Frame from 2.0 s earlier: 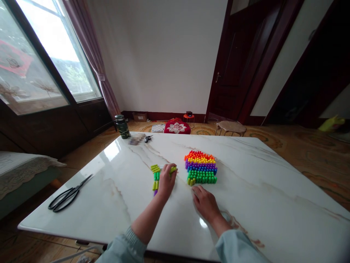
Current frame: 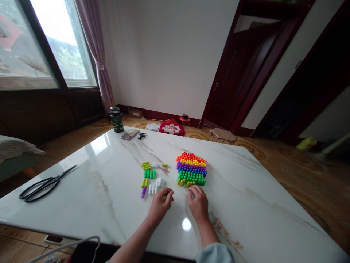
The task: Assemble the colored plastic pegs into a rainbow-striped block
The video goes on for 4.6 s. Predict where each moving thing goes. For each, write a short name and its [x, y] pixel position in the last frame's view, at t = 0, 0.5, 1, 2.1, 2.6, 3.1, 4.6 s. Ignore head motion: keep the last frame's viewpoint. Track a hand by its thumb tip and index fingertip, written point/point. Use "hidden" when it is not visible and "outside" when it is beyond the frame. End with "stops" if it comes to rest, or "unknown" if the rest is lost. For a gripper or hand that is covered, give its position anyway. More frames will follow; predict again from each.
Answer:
lime green pegs: [165, 197] [169, 202] [172, 191] [201, 188] [199, 186] [196, 185] hidden
left hand: [173, 191]/[174, 196] [170, 189]/[173, 191] [173, 193]/[175, 188] [173, 193]/[174, 192] [173, 193]/[173, 192] [167, 188]/[170, 186] [168, 188]/[173, 190]
right hand: [190, 191]/[187, 191] [182, 195]/[180, 191] [173, 198]/[174, 190] [204, 190]/[201, 185] [200, 186]/[201, 185] [198, 185]/[200, 186] [208, 194]/[207, 190]

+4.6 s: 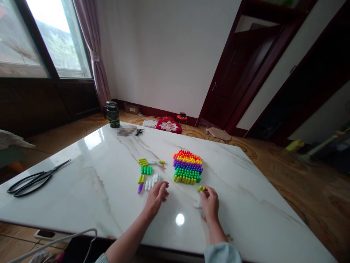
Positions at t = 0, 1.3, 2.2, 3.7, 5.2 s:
lime green peg: [202, 189] [198, 182] [198, 182] [198, 182] hidden
lime green pegs: [143, 162] [143, 162] hidden hidden [165, 189]
left hand: [166, 184]/[169, 186] [162, 184]/[165, 183] [146, 163]/[144, 158] unknown
right hand: [203, 190]/[203, 187] [172, 190]/[171, 192] [173, 190]/[172, 192] [173, 190]/[172, 191] [185, 186]/[184, 183]

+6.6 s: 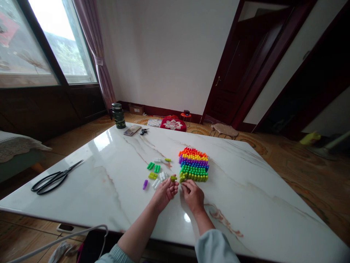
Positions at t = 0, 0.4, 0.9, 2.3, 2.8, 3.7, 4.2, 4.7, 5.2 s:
lime green pegs: [173, 178] [179, 182] [183, 183] [189, 182] [188, 181] hidden hidden hidden hidden
left hand: [172, 179]/[175, 176] [176, 182]/[179, 178] [180, 186]/[183, 183] [176, 183]/[179, 179] [176, 183]/[179, 179] [161, 179]/[165, 176] [154, 173]/[157, 171] [171, 159]/[170, 159] [170, 162]/[172, 162]
right hand: [184, 185]/[181, 184] [182, 186]/[180, 181] [184, 187]/[183, 181] [193, 184]/[190, 176] [192, 184]/[190, 185] [188, 184]/[188, 192] stops

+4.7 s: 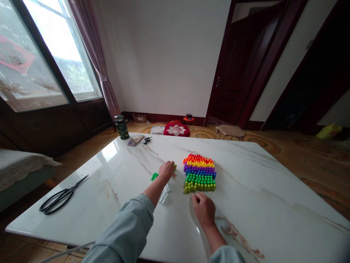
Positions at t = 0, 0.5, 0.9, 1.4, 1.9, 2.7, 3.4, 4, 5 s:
lime green pegs: hidden hidden [184, 197] [187, 197] [204, 194] [195, 190] hidden hidden hidden
lime green peg: [175, 167] [176, 172] [177, 181] [178, 197] [178, 198] [179, 198] [190, 195] [202, 192] hidden
left hand: [175, 167]/[174, 168] [174, 171]/[176, 171] [185, 199]/[187, 198] [182, 198]/[183, 198] [182, 198]/[183, 200] [182, 199]/[183, 199] [182, 204]/[185, 193] [181, 201]/[184, 194] [161, 185]/[160, 177]
right hand: [195, 193]/[195, 203] [194, 193]/[195, 202] [191, 196]/[189, 199] [190, 199]/[193, 201] [204, 196]/[205, 194] [200, 194]/[198, 195] [195, 195]/[196, 194] [208, 194]/[208, 194] [191, 200]/[189, 200]

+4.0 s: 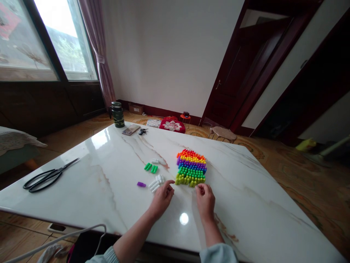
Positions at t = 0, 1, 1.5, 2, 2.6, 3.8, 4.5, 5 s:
bright green pegs: [151, 168] [151, 168] [155, 167] [175, 186] [178, 194] hidden hidden [199, 184]
left hand: [172, 191]/[176, 184] [154, 174]/[154, 167] [155, 169]/[153, 165] [175, 184]/[175, 184] [180, 190]/[177, 193] [177, 185]/[177, 193] stops
right hand: [197, 186]/[197, 186] [181, 190]/[179, 191] [182, 190]/[179, 191] [179, 192]/[178, 181] [182, 192]/[180, 192] [209, 173]/[206, 177] [173, 196]/[169, 190] [200, 187]/[201, 185]

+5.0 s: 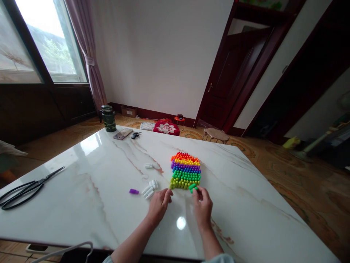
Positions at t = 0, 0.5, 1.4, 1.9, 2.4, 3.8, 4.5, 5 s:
bright green pegs: [193, 188] [202, 182] stops
white pegs: [150, 189] [150, 189] [150, 189] [150, 189] [155, 177] [160, 197] stops
few white pegs: hidden hidden hidden hidden hidden [189, 200] [195, 202] [196, 192]
left hand: [170, 190]/[173, 198] [169, 189]/[172, 198] [169, 191]/[172, 198] [151, 194]/[144, 178] [158, 183]/[156, 165] [164, 198]/[164, 196] stops
right hand: [195, 191]/[195, 188] [204, 182]/[203, 182] [178, 198]/[176, 199] [176, 199]/[175, 201] [176, 199]/[175, 201] [189, 194]/[188, 193] [201, 205]/[191, 198] [197, 190]/[198, 190]

